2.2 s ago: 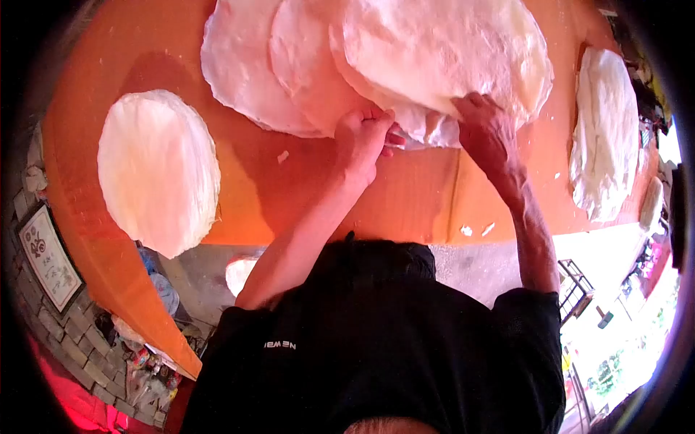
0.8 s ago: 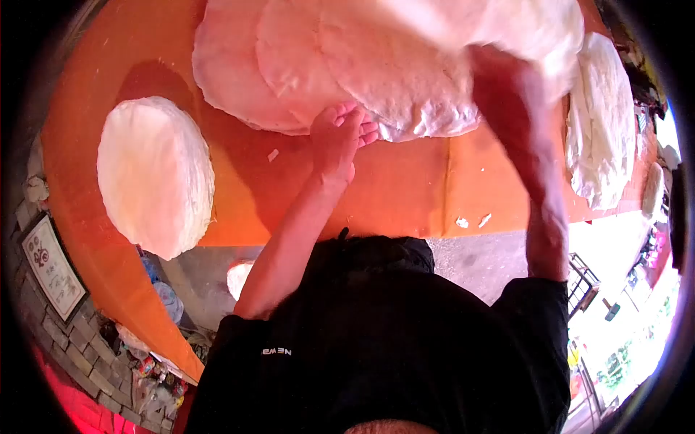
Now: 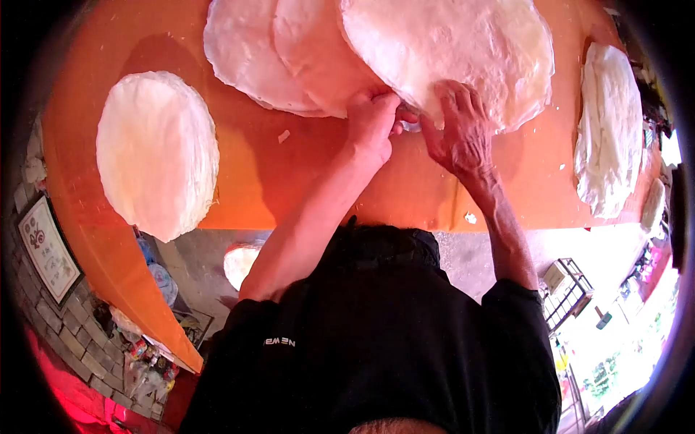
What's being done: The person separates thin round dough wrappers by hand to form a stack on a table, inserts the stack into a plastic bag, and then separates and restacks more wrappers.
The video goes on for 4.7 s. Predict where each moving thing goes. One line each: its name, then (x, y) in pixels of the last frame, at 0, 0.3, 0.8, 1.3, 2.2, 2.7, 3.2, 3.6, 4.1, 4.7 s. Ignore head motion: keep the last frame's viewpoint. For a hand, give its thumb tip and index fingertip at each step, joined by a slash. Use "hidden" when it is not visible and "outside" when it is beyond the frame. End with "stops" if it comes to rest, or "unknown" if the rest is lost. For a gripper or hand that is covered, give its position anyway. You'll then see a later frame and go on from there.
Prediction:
thin bunch of round dough wrappers: (445, 52) (446, 40) (406, 35) (381, 49) (368, 85) (253, 77) (347, 84) (345, 79) (175, 126) (146, 184)
left hand: (399, 95)/(403, 94) (397, 88)/(396, 83) (346, 118)/(349, 120) (355, 108)/(365, 104) (322, 145)/(325, 128) (164, 136)/(190, 96) (259, 128)/(263, 113) (266, 124)/(259, 118) (104, 191)/(103, 178) (134, 226)/(130, 224)
right hand: (429, 115)/(441, 83) (456, 93)/(457, 84) (415, 83)/(401, 70) (381, 116)/(374, 86) (378, 205)/(373, 147) (379, 80)/(392, 58) (451, 61)/(450, 54) (450, 57)/(441, 57) unknown

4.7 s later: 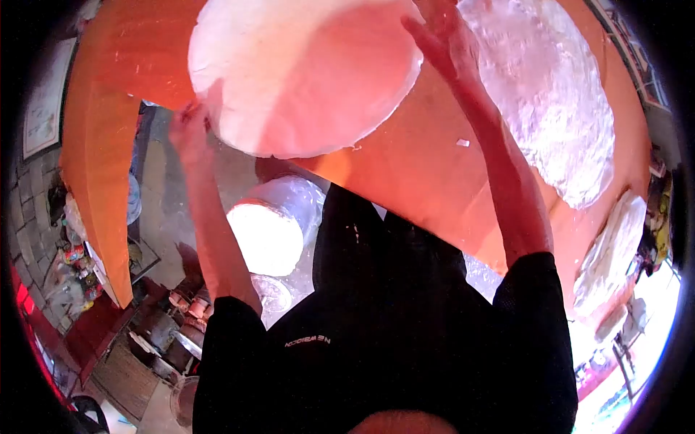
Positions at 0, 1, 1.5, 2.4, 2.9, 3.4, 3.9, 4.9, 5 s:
thin bunch of round dough wrappers: hidden (527, 67) (549, 66) (572, 57) (543, 70) (556, 72) (575, 81) (578, 144) (580, 144)
left hand: (203, 106)/(196, 100) (472, 176)/(470, 162) (489, 161)/(485, 152) (489, 152)/(484, 146) (488, 158)/(483, 152) (490, 158)/(484, 151) (539, 153)/(536, 156) (550, 163)/(551, 160) (554, 162)/(555, 157)
right hand: (407, 25)/(417, 15) (585, 116)/(576, 118) (615, 78)/(611, 79) (636, 69)/(632, 68) (594, 100)/(595, 110) (608, 101)/(602, 94) (652, 134)/(649, 126) (554, 178)/(570, 160) (556, 177)/(570, 159)

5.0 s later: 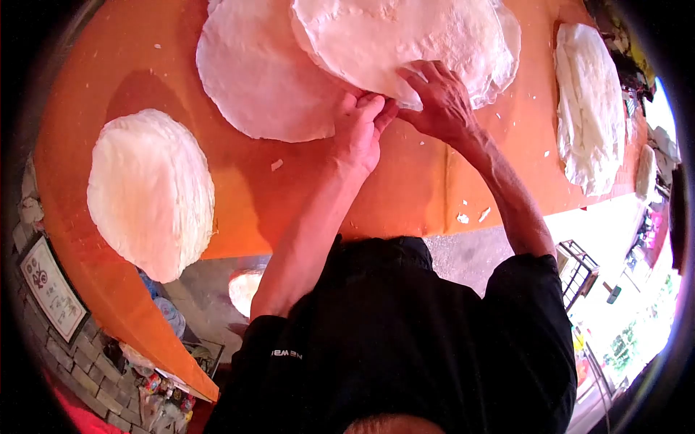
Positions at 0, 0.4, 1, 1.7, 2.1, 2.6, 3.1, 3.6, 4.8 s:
thin bunch of round dough wrappers: (400, 41) (407, 8) (409, 27) outside (393, 15) (300, 51) (284, 66) (296, 62) (311, 116)
thin round dough wrapper: hidden hidden hidden (443, 29) (443, 29) (443, 29) (443, 29) (443, 29) outside
left hand: (376, 97)/(377, 88) (367, 97)/(369, 93) (381, 106)/(386, 105) (363, 110)/(369, 107) (279, 148)/(276, 143) (272, 134)/(280, 129) (248, 138)/(262, 127) (266, 119)/(267, 108) (280, 179)/(262, 167)
right hand: (403, 105)/(402, 70) (463, 20)/(464, 18) (429, 81)/(424, 74) outside (441, 35)/(447, 31) (337, 87)/(333, 89) (288, 129)/(283, 119) (353, 101)/(368, 76) unknown

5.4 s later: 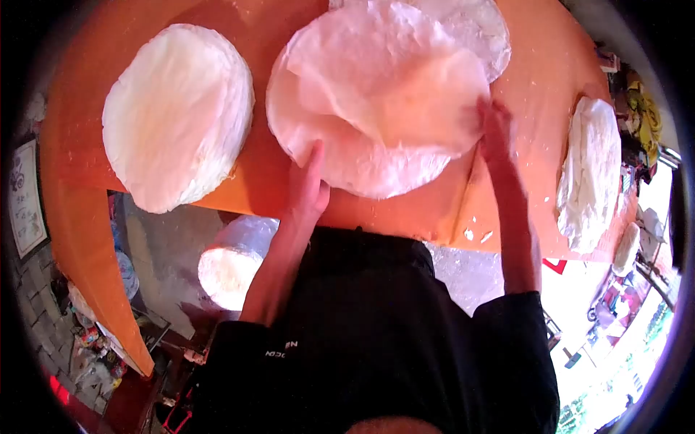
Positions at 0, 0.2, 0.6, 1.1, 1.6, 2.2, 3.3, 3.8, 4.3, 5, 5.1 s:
thin bunch of round dough wrappers: (364, 114) (369, 118) (364, 117) (375, 100) (371, 108) (367, 116) (358, 123) (352, 128) (352, 117) (392, 164) (371, 138)
thin round dough wrapper: (391, 85) (385, 71) (369, 82) (372, 98) hidden hidden hidden hidden hidden hidden hidden
thin round dough wrapper: (462, 24) (462, 24) (462, 24) (462, 24) (440, 8) (526, 35) (331, 132) (333, 136) (338, 130) hidden hidden
left hand: (319, 146)/(314, 132) (321, 145)/(312, 130) (319, 148)/(316, 134) (288, 144)/(307, 127) (315, 153)/(306, 144) (306, 163)/(305, 153) (310, 167)/(305, 152) (295, 168)/(306, 151) (282, 172)/(302, 156) (261, 125)/(282, 109) (257, 130)/(272, 112)
right hand: (478, 97)/(472, 98) (511, 32)/(493, 26) (455, 118)/(451, 127) (457, 128)/(455, 143) (502, 43)/(499, 54) unknown

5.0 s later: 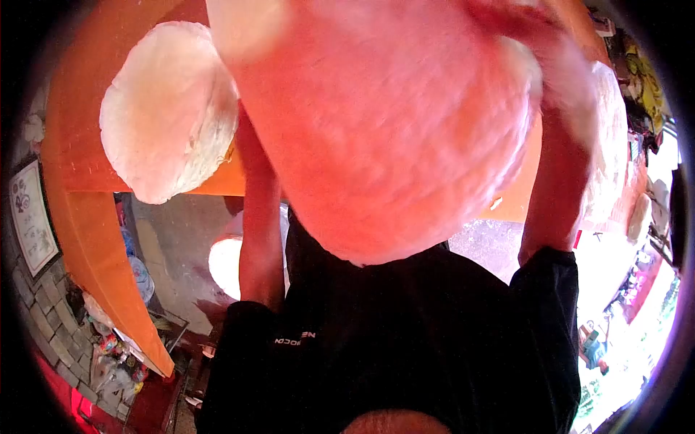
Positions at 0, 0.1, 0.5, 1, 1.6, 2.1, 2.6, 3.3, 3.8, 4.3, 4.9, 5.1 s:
thick stack of round dough wrappers: (168, 111) (168, 111) (168, 111) (168, 111) (168, 111) (168, 111) (168, 111) (168, 111) (168, 134) (188, 110) (168, 123) (171, 125)
thin bunch of round dough wrappers: (380, 119) (359, 101) (359, 82) (359, 79) (361, 79) (352, 82) (353, 67) (162, 125) hidden hidden hidden hidden
left hand: (249, 101)/(269, 85) (244, 106)/(259, 89) (273, 98)/(266, 98) (287, 105)/(276, 100) (273, 95)/(269, 92) (268, 105)/(259, 101) (258, 117)/(246, 99) (126, 175)/(128, 169) (132, 178)/(129, 182) (132, 176)/(141, 167) (137, 180)/(145, 180) (139, 177)/(147, 180)
right hand: (476, 25)/(452, 17) (470, 34)/(455, 30) (437, 56)/(439, 54) (447, 71)/(440, 77) (442, 56)/(437, 56) (432, 54)/(429, 57) outside (199, 55)/(211, 54) (169, 57)/(181, 52) (206, 22)/(214, 18) (241, 83)/(248, 72) (243, 86)/(249, 75)

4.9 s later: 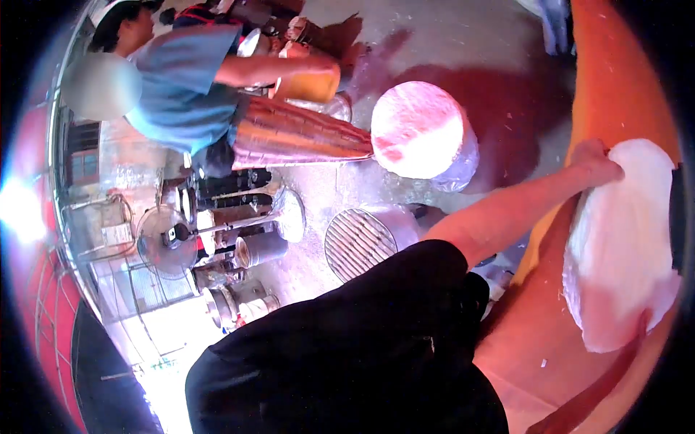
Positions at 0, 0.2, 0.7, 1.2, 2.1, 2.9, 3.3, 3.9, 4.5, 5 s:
thick stack of round dough wrappers: (624, 244) (622, 245) (603, 273) (552, 318) (404, 135) (409, 129) (411, 128) (414, 136) (398, 124) (401, 124)
left hand: (618, 175)/(607, 165) (617, 174)/(603, 163) (596, 197)/(593, 186) (550, 259)/(552, 255) (352, 124)/(365, 124) (361, 130)/(372, 131) (365, 137)/(379, 137) (367, 140)/(381, 137) (362, 141)/(365, 147) (367, 145)/(365, 147)
right hand: (591, 329)/(595, 319) (589, 329)/(593, 319) (584, 363)/(588, 347) (547, 399)/(557, 377) (443, 108)/(445, 109) (454, 109)/(463, 110) (468, 110)/(464, 111) (463, 111)/(461, 114) (436, 90)/(446, 98) (439, 91)/(452, 103)

